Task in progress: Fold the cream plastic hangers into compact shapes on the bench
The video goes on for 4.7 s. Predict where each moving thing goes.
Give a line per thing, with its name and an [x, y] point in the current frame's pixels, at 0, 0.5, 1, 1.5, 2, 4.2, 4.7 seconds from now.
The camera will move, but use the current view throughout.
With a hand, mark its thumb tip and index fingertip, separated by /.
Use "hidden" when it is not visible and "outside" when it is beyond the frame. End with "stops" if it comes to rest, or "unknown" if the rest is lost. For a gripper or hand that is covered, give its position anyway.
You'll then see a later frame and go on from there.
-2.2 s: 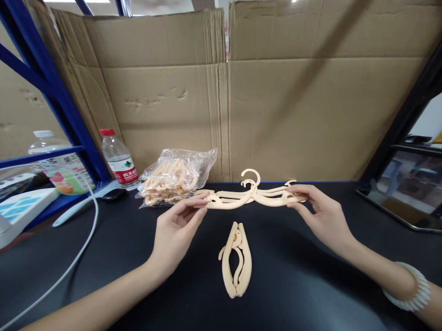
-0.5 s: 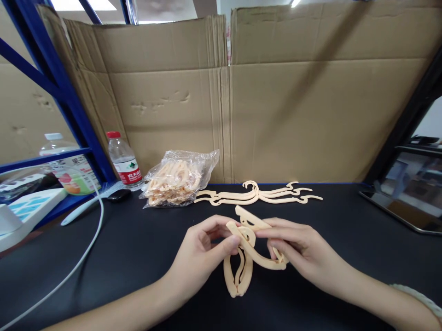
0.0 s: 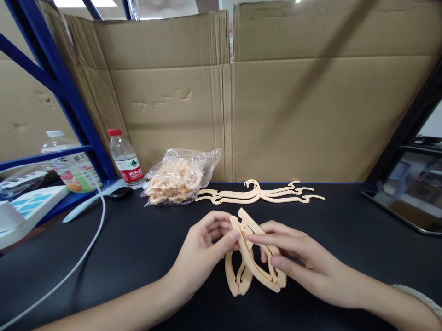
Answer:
cream plastic folding hanger: [238, 270] [242, 258] [237, 243] [237, 239] [237, 238] [231, 234] [231, 235]
cream plastic folding hanger: [258, 250] [269, 237] [264, 243] [263, 239] [262, 239] [257, 233] [257, 233]
left hand: [242, 232]/[236, 225] [249, 299]/[257, 267] [249, 287]/[252, 248] [240, 268]/[252, 254] [241, 266]/[249, 249] [226, 231]/[231, 228] [217, 215]/[222, 212]
right hand: [271, 256]/[247, 240] [270, 238]/[258, 221] [271, 275]/[256, 233] [267, 271]/[259, 244] [266, 266]/[254, 233] unknown

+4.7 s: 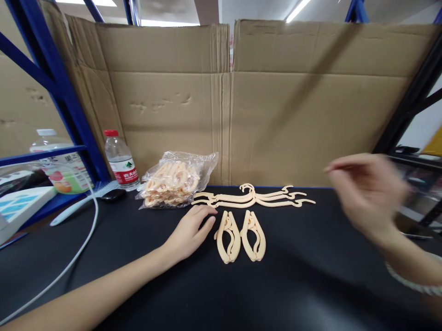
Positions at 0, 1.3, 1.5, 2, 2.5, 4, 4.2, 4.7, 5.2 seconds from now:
cream plastic folding hanger: [253, 200] [260, 197] [268, 192] [252, 203] [253, 200] [254, 245] [257, 243] [257, 271] [265, 263]
left hand: [214, 218]/[219, 215] [209, 217]/[214, 207] [211, 216]/[212, 200] [231, 245]/[228, 207] [223, 227]/[224, 214] [237, 235]/[233, 227] [241, 238]/[237, 232] [246, 242]/[242, 251] [241, 239]/[238, 230]
right hand: [313, 178]/[310, 179] [287, 203]/[287, 207] [293, 196]/[293, 200] [283, 207]/[281, 208] [285, 204]/[282, 205] [263, 242]/[262, 260] [264, 239]/[267, 258] [255, 263]/[254, 275] [266, 247]/[250, 241]

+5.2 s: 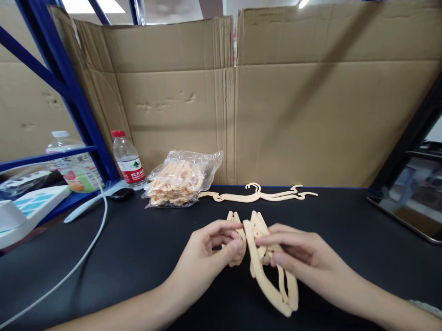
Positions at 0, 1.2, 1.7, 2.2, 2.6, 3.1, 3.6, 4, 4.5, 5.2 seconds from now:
cream plastic folding hanger: [272, 268] [290, 238] stops
cream plastic folding hanger: [258, 195] [258, 195] [258, 195] [258, 195] [258, 195] [266, 197] [276, 186] [284, 169] [259, 185] [248, 207]
left hand: [245, 242]/[243, 231] [243, 284]/[258, 247] [243, 271]/[254, 241] [237, 257]/[247, 232] [228, 226]/[232, 218] [230, 228]/[233, 220] [226, 221]/[228, 214] [227, 221]/[229, 213] [223, 218]/[207, 188] [208, 202]/[199, 188]
right hand: [273, 252]/[256, 244] [345, 188]/[351, 191] [382, 205]/[406, 214] [374, 197]/[397, 210] [297, 198]/[289, 189] [291, 200]/[288, 203] [306, 190]/[302, 193] [312, 183]/[308, 185] [296, 199]/[289, 202] [289, 210]/[280, 211]

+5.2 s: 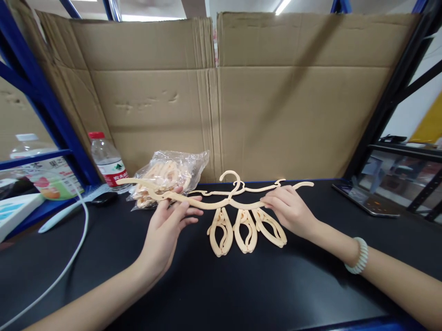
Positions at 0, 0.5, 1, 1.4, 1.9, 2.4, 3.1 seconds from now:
cream plastic folding hanger: [229, 201] [227, 211] [234, 198] [230, 195] [233, 234] [239, 243] [236, 256]
left hand: [193, 200]/[184, 188] [200, 203]/[186, 185] [201, 204]/[199, 198] [196, 202]/[195, 199] [208, 213]/[203, 203] [225, 233]/[222, 222] [224, 229]/[224, 226]
right hand: [268, 202]/[262, 204] [268, 201]/[260, 203] [277, 188]/[271, 188] [272, 195]/[276, 192] [274, 190]/[270, 185] [250, 233]/[238, 213] [245, 255]/[227, 228]

